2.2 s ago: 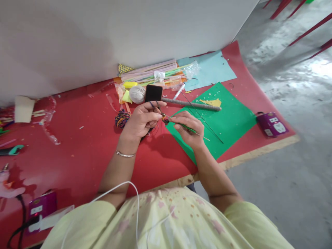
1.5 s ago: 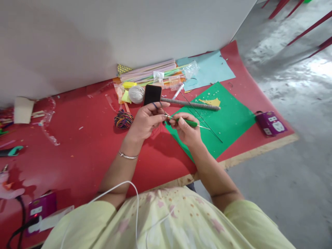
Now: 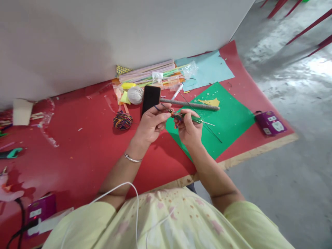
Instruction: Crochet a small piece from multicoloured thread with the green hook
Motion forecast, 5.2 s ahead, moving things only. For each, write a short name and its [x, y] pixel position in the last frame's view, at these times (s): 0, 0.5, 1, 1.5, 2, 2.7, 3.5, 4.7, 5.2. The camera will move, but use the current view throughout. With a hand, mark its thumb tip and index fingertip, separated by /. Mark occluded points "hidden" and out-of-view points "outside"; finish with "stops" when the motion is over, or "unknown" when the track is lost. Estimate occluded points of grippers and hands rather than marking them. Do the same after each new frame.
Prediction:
green crochet hook: [192, 119] [188, 118] [189, 118] [190, 123] [189, 128] [186, 121] [187, 124] [181, 114] [185, 117]
small multicoloured crochet piece: [177, 118] [175, 121] [173, 123] [172, 123] [166, 123] [175, 123] [173, 122] [171, 121] [170, 124]
left hand: [172, 116]/[169, 106] [172, 117]/[169, 110] [167, 117]/[165, 110] [167, 118]/[166, 110] [162, 118]/[163, 111] [172, 118]/[170, 107] [173, 119]/[173, 110] [168, 113]/[165, 111] [175, 117]/[171, 115]
right hand: [186, 113]/[180, 113] [184, 112]/[178, 113] [182, 114]/[177, 114] [178, 119]/[176, 117] [172, 125]/[171, 121] [183, 114]/[176, 115] [177, 121]/[174, 117] [168, 123]/[167, 116] [174, 117]/[175, 116]

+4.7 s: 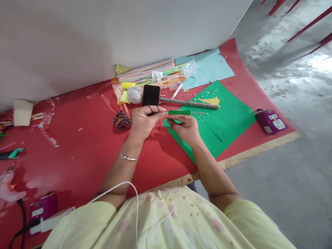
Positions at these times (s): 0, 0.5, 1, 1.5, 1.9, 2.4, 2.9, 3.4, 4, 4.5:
green crochet hook: [180, 113] [184, 116] [187, 118] [187, 119] [186, 115] [185, 116] stops
left hand: [167, 112]/[164, 109] [174, 115]/[170, 114] [174, 116]/[171, 109] [171, 111]/[170, 104] [169, 116]/[170, 108] [169, 117]/[169, 110] [166, 122]/[168, 115] [165, 123]/[168, 116] [163, 122]/[166, 117] [162, 122]/[166, 116]
right hand: [167, 122]/[167, 115] [173, 116]/[174, 115] [180, 110]/[175, 121] [180, 110]/[173, 119] [183, 108]/[175, 119] [180, 107]/[177, 119] [178, 113]/[176, 125] [175, 115]/[171, 119] stops

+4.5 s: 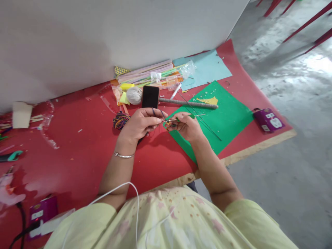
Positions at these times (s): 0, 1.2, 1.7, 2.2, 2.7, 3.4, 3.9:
right hand: [177, 115]/[173, 119] [175, 115]/[172, 119] [173, 117]/[170, 119] [173, 121]/[170, 120] [170, 123]/[166, 123] [174, 118]/[170, 119] [174, 117]/[170, 120]

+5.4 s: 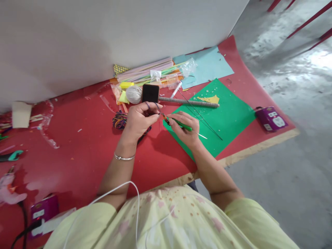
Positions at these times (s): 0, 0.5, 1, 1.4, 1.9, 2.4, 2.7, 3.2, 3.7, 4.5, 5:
green crochet hook: [183, 125] [181, 130] [196, 140] [219, 166] [245, 186] [215, 178] [192, 155] [174, 136] [174, 135] [173, 133] [175, 135]
small multicoloured crochet piece: [166, 120] [167, 118] [174, 127] [198, 152] [231, 172] [195, 170] [174, 144] [160, 121] [162, 119] stops
left hand: [160, 115]/[160, 111] [164, 115]/[162, 110] [170, 125]/[166, 115] [197, 148]/[186, 134] [241, 174]/[218, 151] [193, 177]/[189, 156] [168, 148]/[166, 134] [154, 121]/[153, 113] [157, 118]/[156, 111] [159, 120]/[159, 112] [159, 120]/[159, 113]
right hand: [169, 122]/[165, 118] [169, 125]/[166, 117] [180, 135]/[179, 133] [211, 163]/[196, 162] [241, 187]/[218, 180] [201, 182]/[188, 171] [176, 156]/[170, 148] [162, 131]/[158, 125] [165, 128]/[162, 123] [164, 128]/[162, 122] [166, 131]/[163, 123]

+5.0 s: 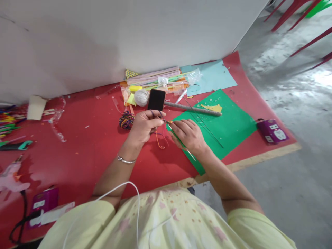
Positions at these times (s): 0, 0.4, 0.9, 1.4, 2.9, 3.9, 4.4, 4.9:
green crochet hook: [178, 138] [183, 138] [191, 130] [193, 129] [192, 129] [187, 134] [190, 133] [187, 136]
small multicoloured crochet piece: [169, 122] [169, 124] [175, 127] [176, 126] [176, 126] [179, 121] [176, 123] [177, 123]
left hand: [165, 122]/[165, 115] [165, 123]/[165, 117] [171, 125]/[171, 119] [171, 121]/[170, 118] [174, 123]/[172, 117] [179, 120]/[174, 114] [173, 123]/[173, 117] [173, 123]/[173, 117]
right hand: [170, 133]/[167, 125] [173, 135]/[168, 128] [183, 125]/[172, 129] [184, 123]/[174, 127] [183, 124]/[173, 128] [179, 126]/[175, 126] [181, 130]/[174, 126] [178, 133]/[175, 125]

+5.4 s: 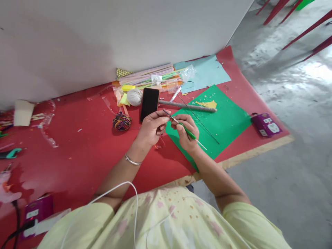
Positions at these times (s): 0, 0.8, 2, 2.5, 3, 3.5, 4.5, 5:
left hand: [171, 119]/[169, 114] [170, 122]/[168, 116] [164, 126]/[166, 120] [172, 121]/[169, 112] [177, 120]/[174, 112] [176, 122]/[176, 114] [176, 120]/[175, 113] [177, 124]/[177, 116]
right hand: [177, 127]/[170, 123] [176, 130]/[172, 123] [177, 131]/[170, 129] [178, 122]/[170, 125] [183, 121]/[175, 127] [187, 125]/[176, 127] [181, 129]/[174, 124] [180, 132]/[175, 125]

